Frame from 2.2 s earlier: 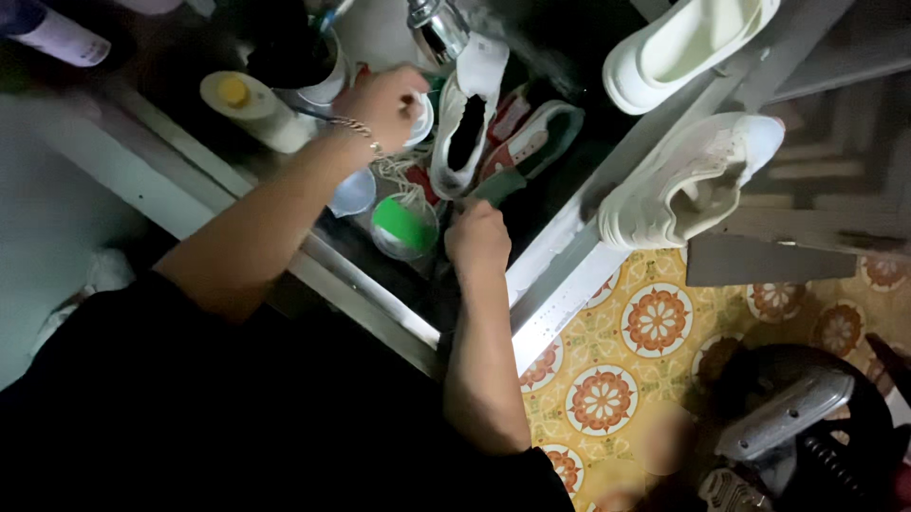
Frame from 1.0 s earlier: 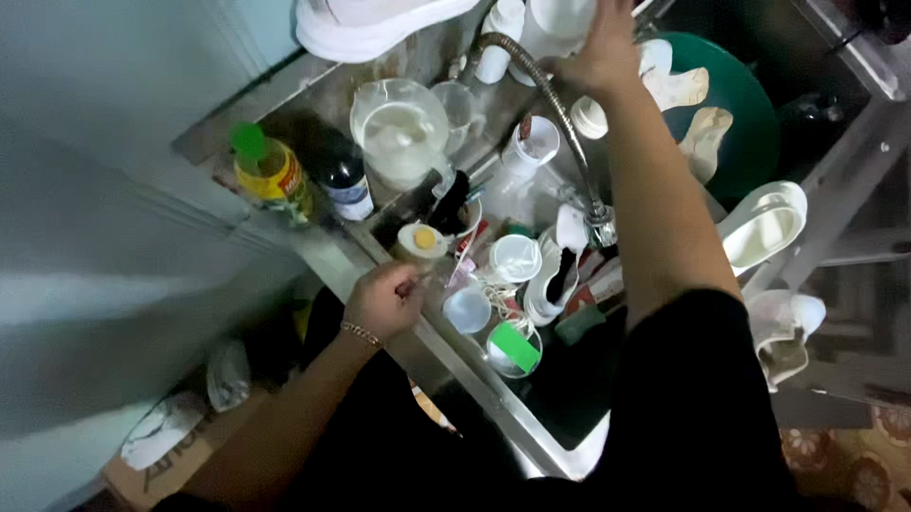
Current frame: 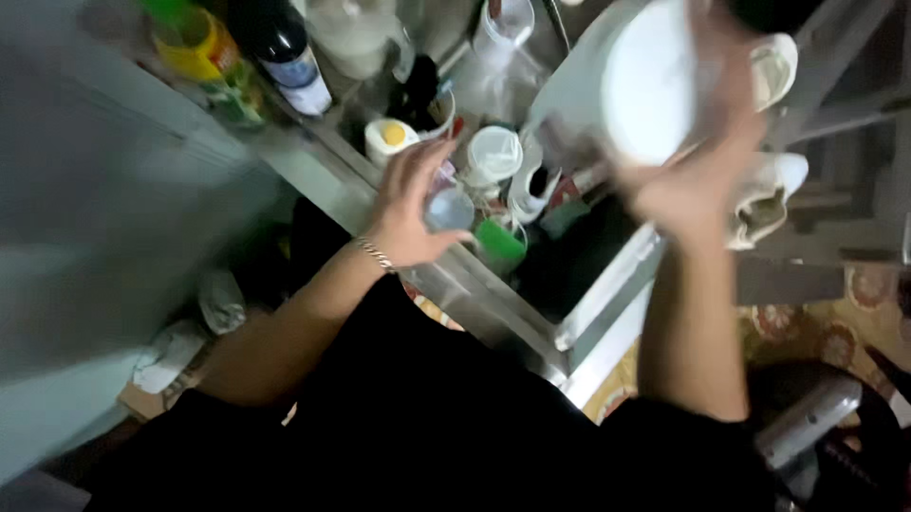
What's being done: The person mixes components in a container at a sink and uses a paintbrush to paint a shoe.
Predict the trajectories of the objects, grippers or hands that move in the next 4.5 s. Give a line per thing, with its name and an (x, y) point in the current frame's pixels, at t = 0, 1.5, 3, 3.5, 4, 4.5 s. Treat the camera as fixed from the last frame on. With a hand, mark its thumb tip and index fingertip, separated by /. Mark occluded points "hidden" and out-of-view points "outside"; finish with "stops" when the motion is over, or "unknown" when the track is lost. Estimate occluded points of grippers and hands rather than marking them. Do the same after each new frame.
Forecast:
white plastic jar: (591, 100) (496, 197) (487, 198) stops
round white jar lid: (652, 82) (386, 179) (394, 171) stops
left hand: (470, 235)/(450, 149) (407, 194)/(376, 149) (416, 193)/(387, 139) stops
right hand: (695, 94)/(666, 39) (491, 209)/(489, 172) (483, 200)/(477, 178) (486, 202)/(484, 172) (480, 199)/(474, 176) (483, 197)/(475, 172)

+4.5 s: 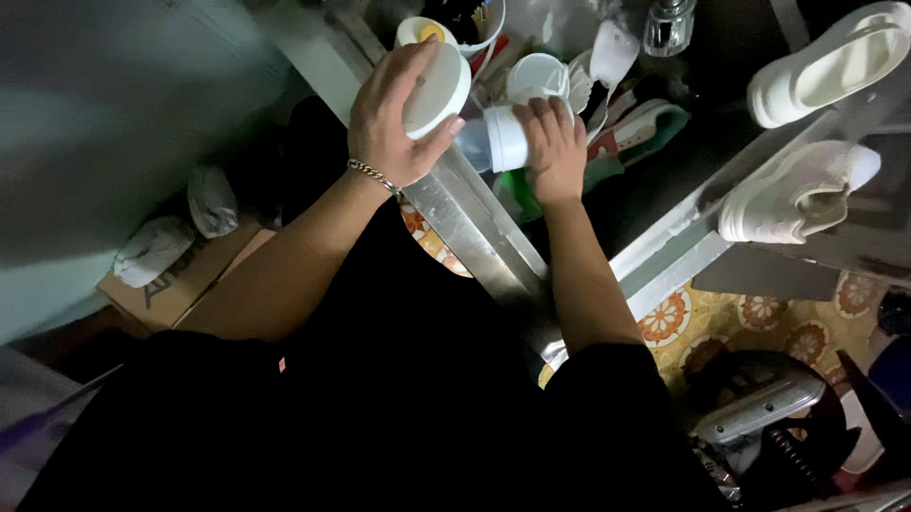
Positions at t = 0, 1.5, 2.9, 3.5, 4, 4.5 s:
white plastic jar: (522, 135) (571, 168) outside hidden hidden hidden
round white jar lid: (436, 91) (583, 140) outside hidden hidden hidden
cream plastic bottle: (419, 33) (419, 33) (457, 35) (501, 48) (587, 213) (564, 210)
yellow bottle cap: (431, 34) (431, 34) hidden (487, 47) (601, 203) hidden
small white sneaker: hidden outside outside (597, 62) stops
left hand: (460, 121)/(433, 46) (601, 216)/(614, 104) (457, 82)/(443, 18) (504, 91)/(474, 47) (574, 219)/(608, 168) (590, 183)/(531, 158)
right hand: (520, 139)/(519, 109) (528, 194)/(627, 132) outside outside (516, 203)/(554, 176) (536, 198)/(573, 171)

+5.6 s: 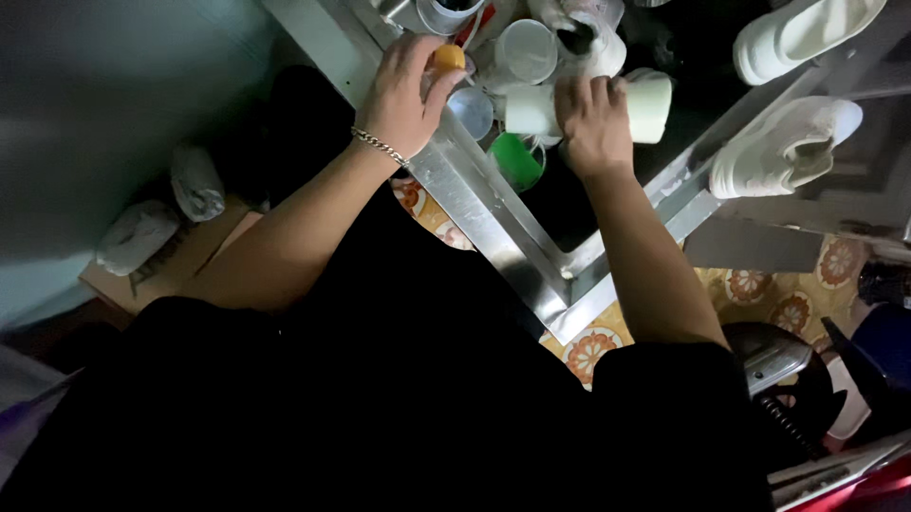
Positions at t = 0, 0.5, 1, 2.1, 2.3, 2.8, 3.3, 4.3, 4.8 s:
cream plastic bottle: (584, 110) (571, 101) (566, 115) (558, 129) (551, 122) (547, 116) (543, 99) hidden hidden
yellow bottle cap: (448, 58) (448, 53) (445, 56) (472, 56) (491, 68) (528, 66) (546, 47) hidden hidden
left hand: (459, 75)/(445, 47) (444, 71)/(453, 34) (444, 72)/(452, 34) (470, 70)/(479, 43) (487, 83)/(496, 56) (534, 80)/(527, 59) (574, 80)/(594, 21) (438, 32)/(441, 28) (438, 47)/(441, 43)
right hand: (571, 116)/(565, 79) (555, 101)/(555, 72) (552, 113)/(553, 91) (548, 130)/(549, 112) (533, 140)/(551, 103) (531, 130)/(559, 112) (516, 121)/(546, 93) outside (614, 148)/(615, 145)

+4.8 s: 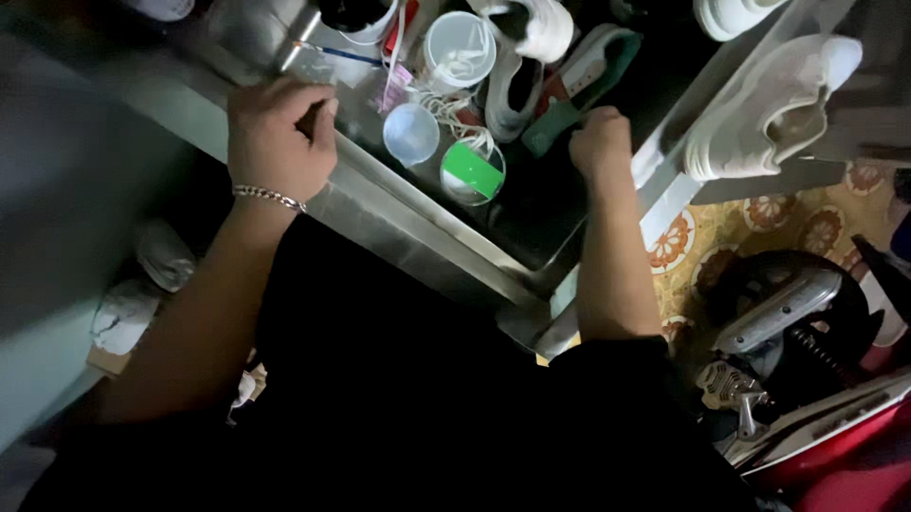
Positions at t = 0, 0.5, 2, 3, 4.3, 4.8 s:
flat green card: (473, 169) (473, 169) (318, 81) (329, 59) hidden (343, 125)
small translucent measuring cup: (411, 134) (411, 134) (411, 134) (411, 134) (455, 90) (477, 156)
dark blue paintbrush: (346, 55) (346, 55) (346, 55) (346, 55) (588, 163) (524, 166)
left hand: (332, 104)/(334, 101) (332, 109)/(338, 106) (309, 102)/(325, 82) (320, 107)/(330, 115) (434, 127)/(403, 94) (464, 185)/(429, 183)
right hand: (580, 130)/(582, 124) (523, 131)/(523, 126) (510, 116)/(500, 99) (531, 177)/(531, 157) (625, 179)/(626, 169) (523, 210)/(517, 214)

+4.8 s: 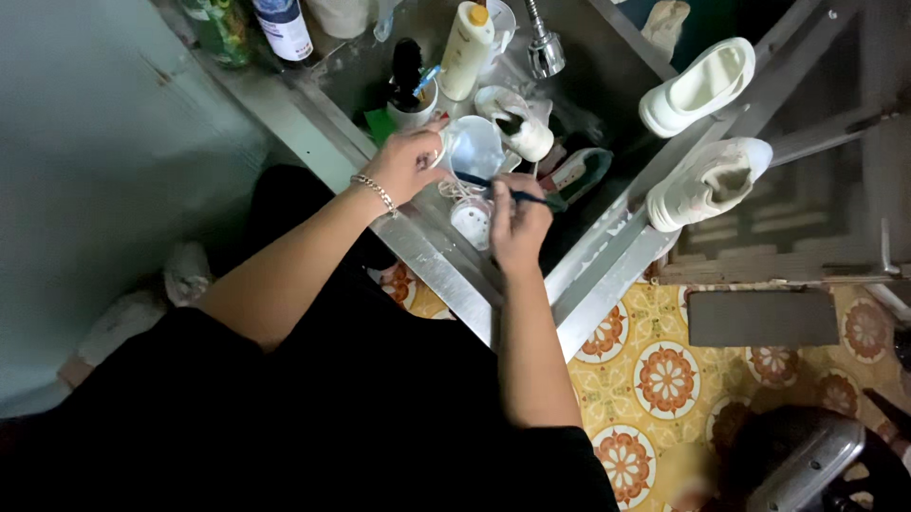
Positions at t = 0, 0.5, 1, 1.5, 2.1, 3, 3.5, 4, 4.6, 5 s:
left hand: (460, 181)/(433, 167) (450, 186)/(422, 175) (453, 189)/(424, 178) (448, 186)/(420, 176) (446, 185)/(418, 176) (443, 182)/(418, 175) (446, 181)/(418, 173) (443, 178)/(414, 171) stops
right hand: (502, 181)/(497, 185) (504, 187)/(503, 194) (507, 186)/(501, 189) (505, 190)/(498, 193) (500, 189)/(496, 199) (498, 188)/(492, 189) (495, 190)/(493, 191) (512, 189)/(508, 189) (512, 204)/(509, 200) (506, 185)/(501, 186)

